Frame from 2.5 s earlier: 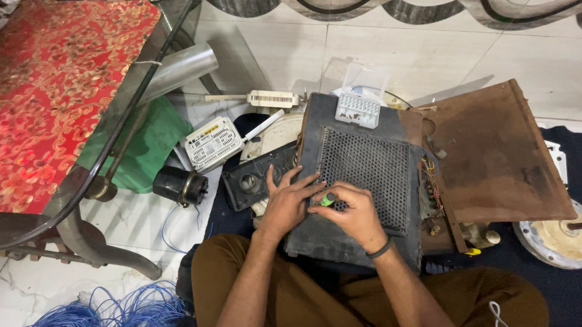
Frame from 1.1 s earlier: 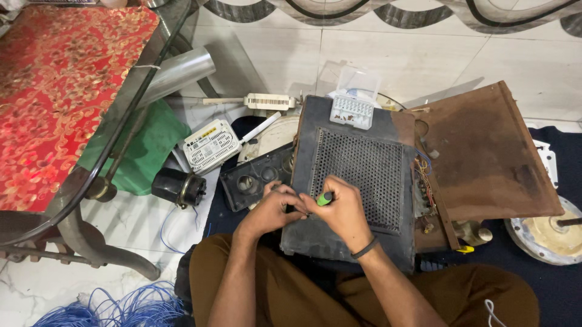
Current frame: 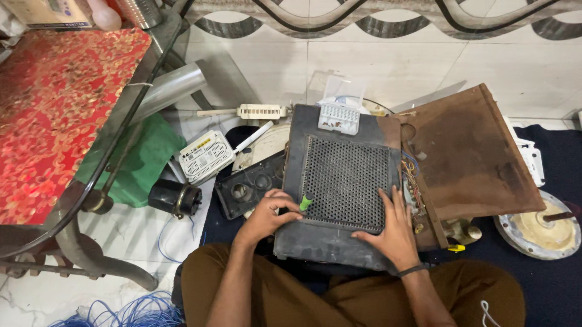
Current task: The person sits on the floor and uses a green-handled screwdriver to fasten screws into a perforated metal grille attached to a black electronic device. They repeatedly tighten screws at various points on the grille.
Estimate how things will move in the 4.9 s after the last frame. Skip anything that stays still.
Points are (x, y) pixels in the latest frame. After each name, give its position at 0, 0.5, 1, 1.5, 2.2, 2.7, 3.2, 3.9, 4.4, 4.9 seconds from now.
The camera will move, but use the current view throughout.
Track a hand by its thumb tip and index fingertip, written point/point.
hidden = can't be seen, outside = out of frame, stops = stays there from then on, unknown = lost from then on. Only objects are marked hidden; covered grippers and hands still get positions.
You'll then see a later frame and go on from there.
right hand: (353, 235)/(384, 189) (353, 235)/(387, 189) (353, 233)/(387, 187) (354, 220)/(379, 189) (307, 208)/(300, 200) (302, 209)/(314, 200) (305, 207)/(297, 188) (291, 203)/(311, 197) (285, 203)/(301, 192) (300, 211)/(294, 199)

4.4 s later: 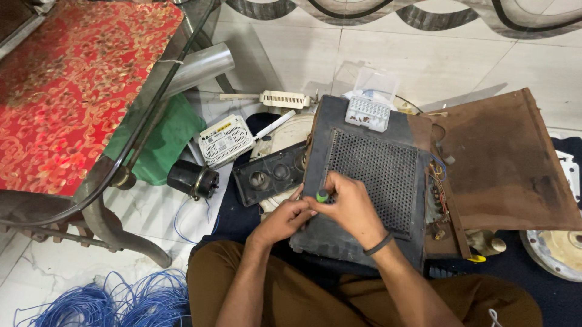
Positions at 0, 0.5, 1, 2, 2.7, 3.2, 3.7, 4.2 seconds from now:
left hand: (316, 214)/(313, 217) (317, 212)/(323, 214) (317, 212)/(318, 217) (316, 213)/(322, 213) (316, 214)/(324, 210) (316, 218)/(319, 214) (316, 214)/(324, 208) (321, 212)/(323, 206)
right hand: (308, 200)/(324, 191) (323, 210)/(317, 198) (315, 204)/(333, 197) (314, 206)/(321, 197) (324, 209)/(312, 187) (306, 201)/(320, 193) (320, 206)/(310, 191) (315, 206)/(325, 198)

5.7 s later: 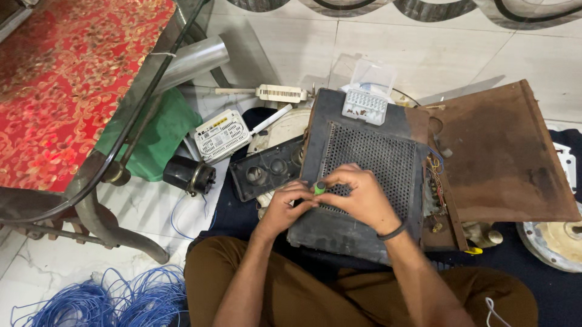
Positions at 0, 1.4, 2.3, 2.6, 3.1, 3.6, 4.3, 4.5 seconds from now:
green-handled screwdriver: (318, 189) (323, 194) (324, 192) (329, 196) (329, 200) (326, 195) (320, 190) (319, 189)
left hand: (317, 205)/(317, 200) (316, 206)/(320, 199) (316, 206)/(317, 201) (319, 208)/(319, 202) (321, 211)/(320, 203) (319, 209)/(318, 202) (315, 212)/(318, 202) (310, 217)/(317, 200)
right hand: (320, 197)/(327, 184) (318, 205)/(315, 190) (328, 227)/(330, 186) (331, 222)/(330, 194) (332, 221)/(332, 198) (332, 196)/(329, 164) (322, 199)/(313, 191) (322, 197)/(314, 189)

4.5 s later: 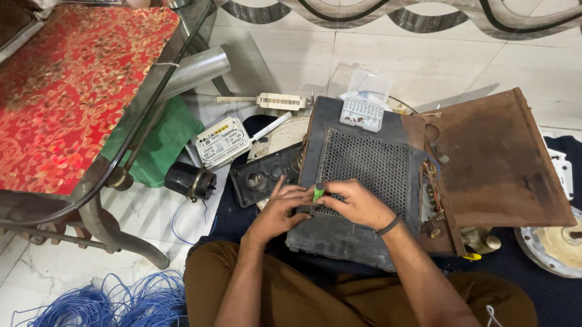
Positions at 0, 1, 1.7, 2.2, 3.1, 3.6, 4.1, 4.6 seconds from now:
green-handled screwdriver: (317, 193) (322, 201) (326, 208) (325, 209) (368, 202) (399, 192) (426, 171) (422, 168)
left hand: (309, 221)/(316, 204) (308, 220)/(313, 207) (307, 221)/(313, 203) (307, 214)/(315, 205) (317, 186)/(316, 179) (320, 188)/(318, 179) (320, 188)/(317, 179) (316, 190)/(312, 177)
right hand: (320, 201)/(313, 193) (320, 210)/(314, 200) (328, 222)/(329, 201) (325, 219)/(325, 194) (357, 217)/(374, 187) (380, 201)/(416, 185) (390, 187)/(411, 170) (389, 186)/(414, 172)

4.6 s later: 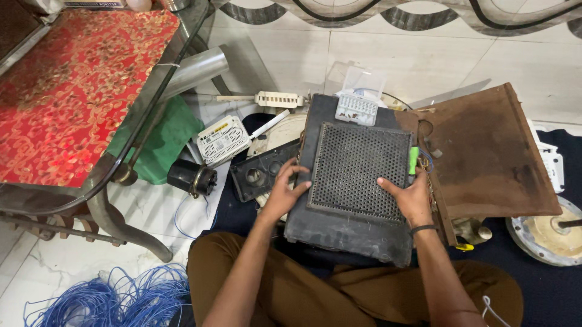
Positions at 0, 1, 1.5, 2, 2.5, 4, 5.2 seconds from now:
green-handled screwdriver: (413, 162) (390, 165) (312, 208) (310, 207) (315, 216) (314, 228) (326, 208)
left hand: (311, 184)/(307, 171) (307, 207)/(308, 190) (304, 209)/(310, 189) (309, 200)/(304, 185) (311, 203)/(304, 184) (290, 196)/(303, 187) (304, 201)/(311, 193)
right hand: (381, 179)/(405, 166) (373, 185)/(401, 163) (319, 210)/(315, 193) (321, 208)/(317, 193) (321, 208)/(317, 196) (317, 212)/(314, 201) (326, 191)/(324, 183)

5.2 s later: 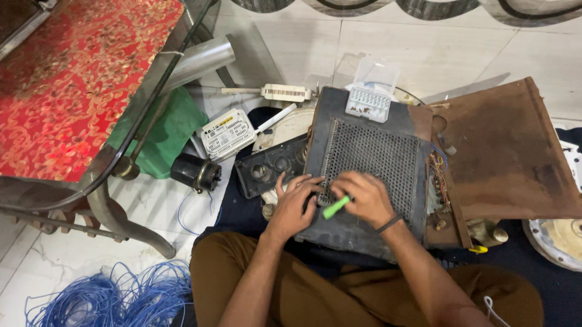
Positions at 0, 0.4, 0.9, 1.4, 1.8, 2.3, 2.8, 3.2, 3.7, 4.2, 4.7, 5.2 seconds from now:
green-handled screwdriver: (336, 207) (354, 137) (349, 136) (347, 135) (348, 136) (347, 135) (372, 138) (351, 163) (337, 168) (330, 176) (328, 182) (325, 172)
left hand: (314, 199)/(321, 191) (331, 210)/(334, 186) (331, 216)/(335, 191) (332, 214)/(334, 191) (331, 215)/(334, 191) (330, 215)/(335, 188) (330, 215)/(331, 181) (317, 197)/(323, 191) (313, 194)/(313, 184) (311, 194)/(313, 189) (307, 184)/(314, 169) (330, 183)/(332, 167)
right hand: (336, 189)/(335, 182) (353, 141)/(360, 120) (351, 140)/(354, 124) (349, 138)/(351, 122) (350, 138)/(352, 122) (350, 138)/(351, 121) (356, 144)/(348, 140) (339, 171)/(331, 173) (326, 176)/(320, 180) (322, 182)/(315, 188) (314, 193)/(317, 189) (320, 190)/(321, 181)

